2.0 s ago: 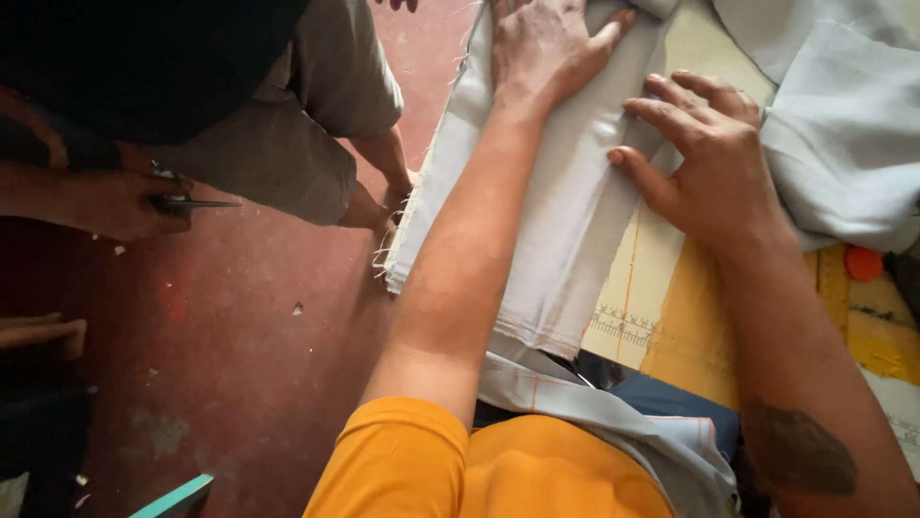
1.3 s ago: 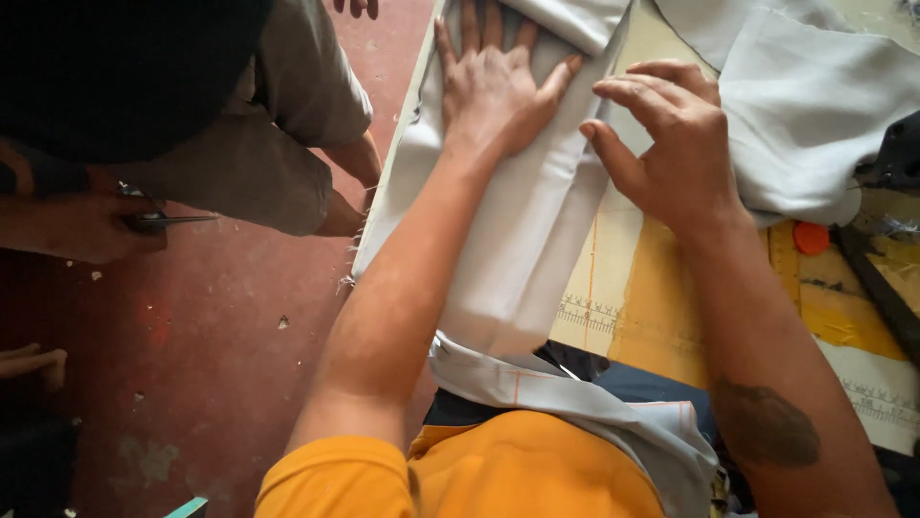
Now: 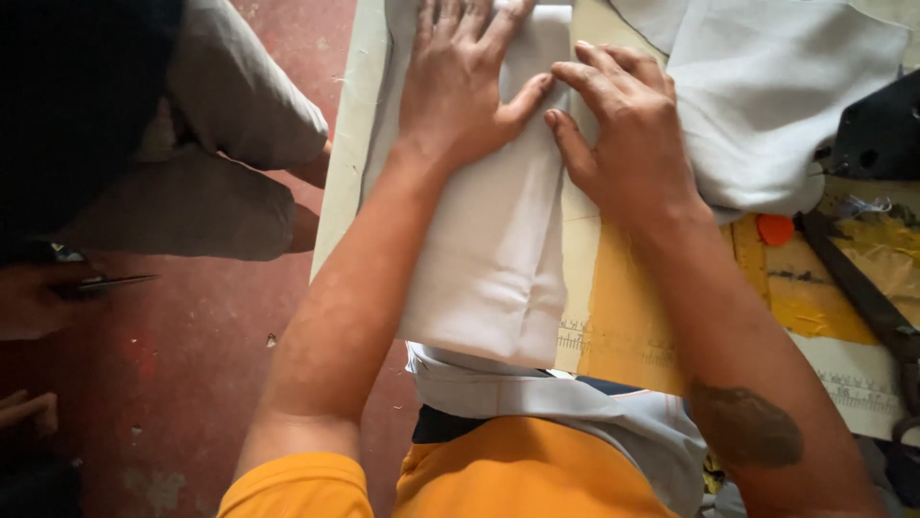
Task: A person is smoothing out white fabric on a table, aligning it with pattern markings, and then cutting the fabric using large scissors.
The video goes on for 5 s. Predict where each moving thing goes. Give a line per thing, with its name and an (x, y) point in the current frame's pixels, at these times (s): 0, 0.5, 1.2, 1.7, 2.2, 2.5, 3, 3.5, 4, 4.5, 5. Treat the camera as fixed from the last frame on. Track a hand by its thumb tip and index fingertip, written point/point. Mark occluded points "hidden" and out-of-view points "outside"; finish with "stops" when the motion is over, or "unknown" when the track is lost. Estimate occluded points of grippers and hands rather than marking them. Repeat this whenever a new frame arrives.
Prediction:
folded white fabric stack: (482, 194) (479, 198) (484, 187) (518, 187) (489, 195) (490, 205) (490, 209) (492, 216) (495, 219) (493, 224) (492, 256)
left hand: (549, 77)/outside (547, 109)/(525, 12) (556, 47)/outside unknown
right hand: (554, 111)/(556, 67) (553, 109)/(557, 66) (564, 108)/(554, 64) (552, 114)/(551, 73) (550, 122)/(552, 79) (553, 116)/(556, 83) (585, 351)/(578, 331) (525, 389)/(538, 342) (528, 396)/(525, 376) (537, 392)/(534, 393) (537, 391)/(530, 385)

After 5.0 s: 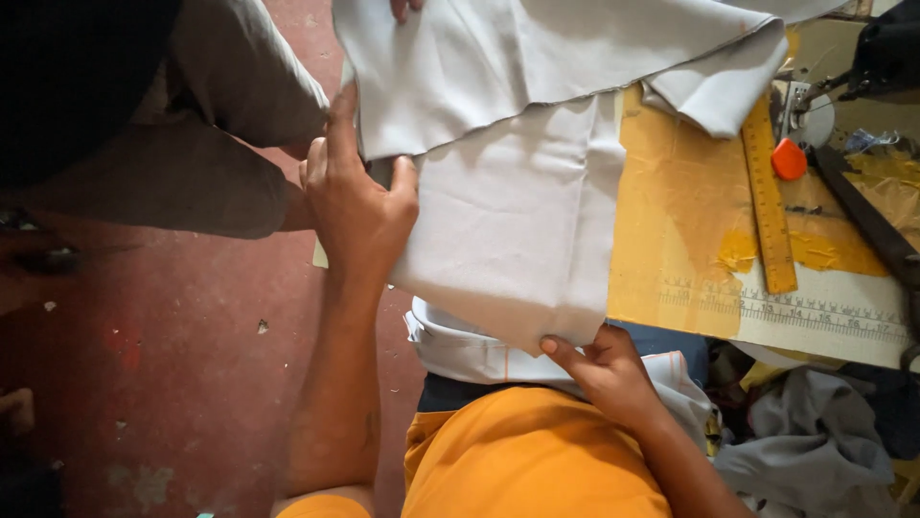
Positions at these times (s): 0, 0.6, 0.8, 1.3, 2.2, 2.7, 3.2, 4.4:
folded white fabric stack: (503, 201) (503, 203) (503, 211) (572, 247) (440, 162) (459, 160) (454, 158) (446, 151)
plain white fabric piece: (546, 58) (539, 60) (532, 68) (508, 165) (561, 173) (559, 176) (546, 183) (558, 157)
left hand: (393, 165)/(357, 89) (380, 144)/(387, 123) (366, 151)/(368, 132) (378, 277)/(375, 283) (482, 362)/(498, 352) (499, 374)/(522, 365) (498, 350)/(507, 333) (502, 328)/(500, 314)

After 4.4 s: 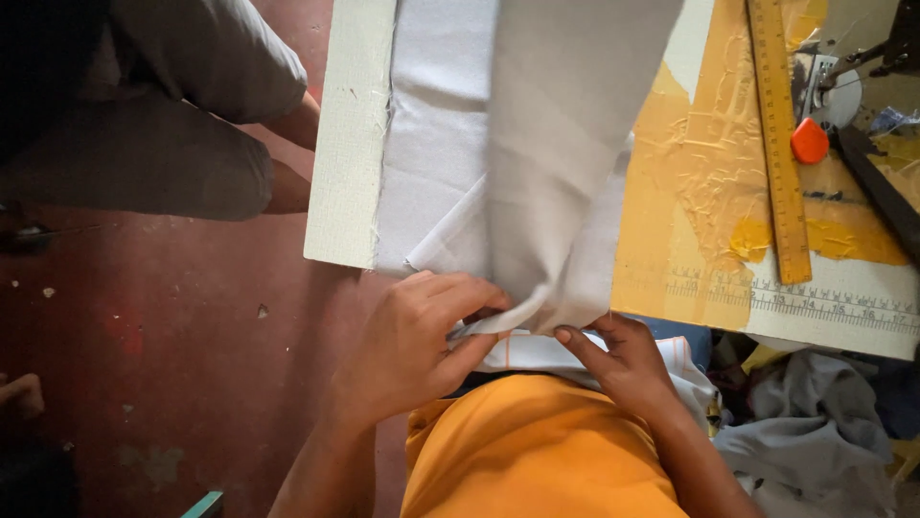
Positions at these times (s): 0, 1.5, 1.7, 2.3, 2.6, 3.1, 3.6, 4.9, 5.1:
folded white fabric stack: (443, 137) (597, 198) (599, 200) (609, 196) stops
plain white fabric piece: (563, 144) (501, 177) (500, 181) (508, 181) (506, 196) (505, 221) (508, 246) (526, 117) (532, 127)
left hand: (503, 328)/(501, 312) (408, 313)/(389, 295) (405, 324)/(384, 291) (419, 342)/(412, 338) (426, 371)/(406, 375) (429, 421)/(412, 427) (430, 433)/(417, 429) (512, 206)/(518, 214) (548, 249)/(532, 227)
right hand: (561, 333)/(556, 328) (564, 335)/(560, 326) (565, 339)/(556, 324) (561, 341)/(584, 320) (550, 351)/(551, 330) (558, 392)/(574, 406) (578, 428)/(604, 431) (665, 276)/(653, 262) (663, 275)/(652, 262)

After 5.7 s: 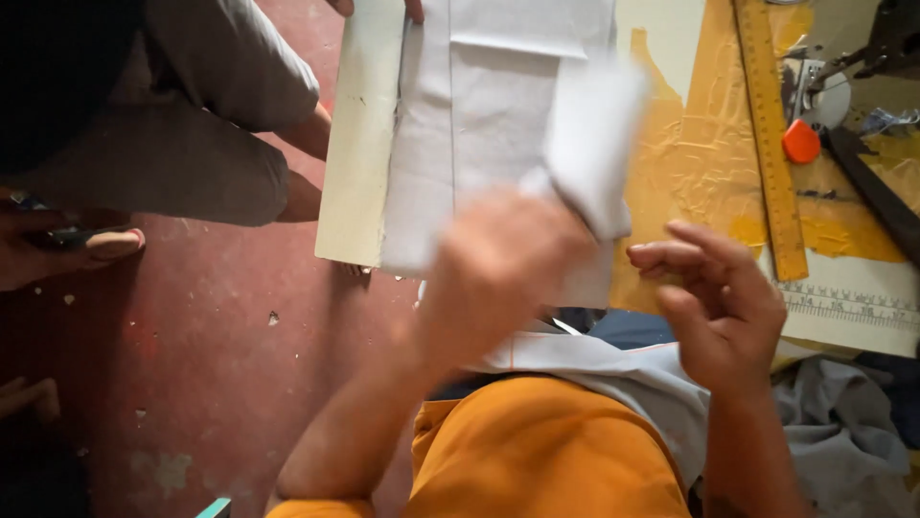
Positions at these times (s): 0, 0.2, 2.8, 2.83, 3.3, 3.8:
folded white fabric stack: (424, 158) (424, 158) (500, 180) stops
plain white fabric piece: (553, 137) (572, 210) hidden hidden hidden hidden
left hand: (571, 235)/(577, 255) (607, 427)/(611, 399) (429, 335)/(430, 319) (429, 338)/(432, 322) (410, 329)/(421, 312) (396, 314)/(397, 310)
right hand: (674, 287)/(674, 235) (682, 284)/(705, 217) (720, 340)/(700, 330) (720, 340)/(700, 330) (532, 316)/(525, 282) (537, 310)/(532, 276)

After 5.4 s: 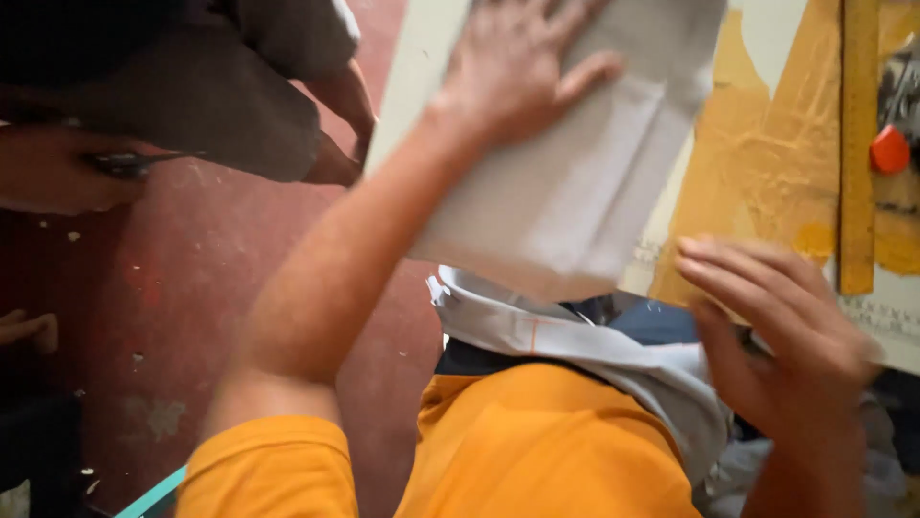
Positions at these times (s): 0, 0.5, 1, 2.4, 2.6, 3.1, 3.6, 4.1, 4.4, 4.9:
white fabric with orange markings: (597, 350) (597, 350) (552, 347) (591, 256) (620, 245) (434, 438) (468, 461) (655, 423) (521, 412) hidden
right hand: (689, 297)/(670, 272) (566, 357)/(573, 347) (488, 313)/(514, 299) (813, 297)/(808, 305) (792, 412)/(778, 438) (654, 440)/(616, 418) (739, 456)/(728, 430) outside outside/(510, 477) (617, 412)/(639, 311)

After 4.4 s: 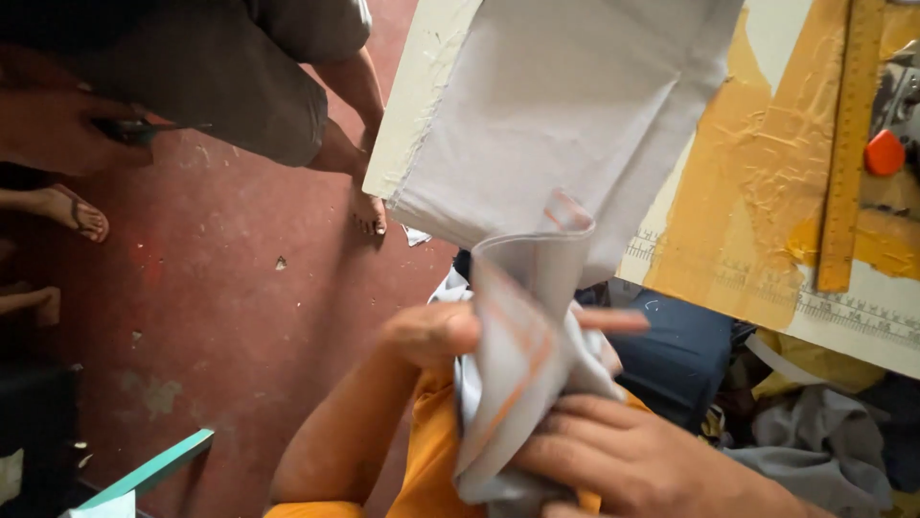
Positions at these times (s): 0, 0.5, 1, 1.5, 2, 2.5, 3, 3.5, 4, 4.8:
white fabric with orange markings: (525, 353) (515, 337) (510, 285) (525, 265) (342, 275) (598, 224) (589, 239) (612, 249) (624, 199) (559, 165)
left hand: (475, 328)/(535, 359) (504, 348)/(599, 259) (413, 288)/(423, 338) (399, 259)/(411, 251) (351, 235)/(368, 179) (379, 202)/(367, 177) (437, 240)/(430, 243) (443, 227)/(414, 227) (424, 157)/(404, 158) (430, 93)/(406, 67)
right hand: (546, 498)/(506, 449) (614, 393)/(641, 295) (730, 357)/(761, 327) (697, 308)/(714, 293) (543, 420)/(516, 419) (760, 214)/(762, 239) (772, 229)/(780, 234) (825, 239)/(828, 247) (858, 215)/(853, 225) (713, 23)/(694, 3)

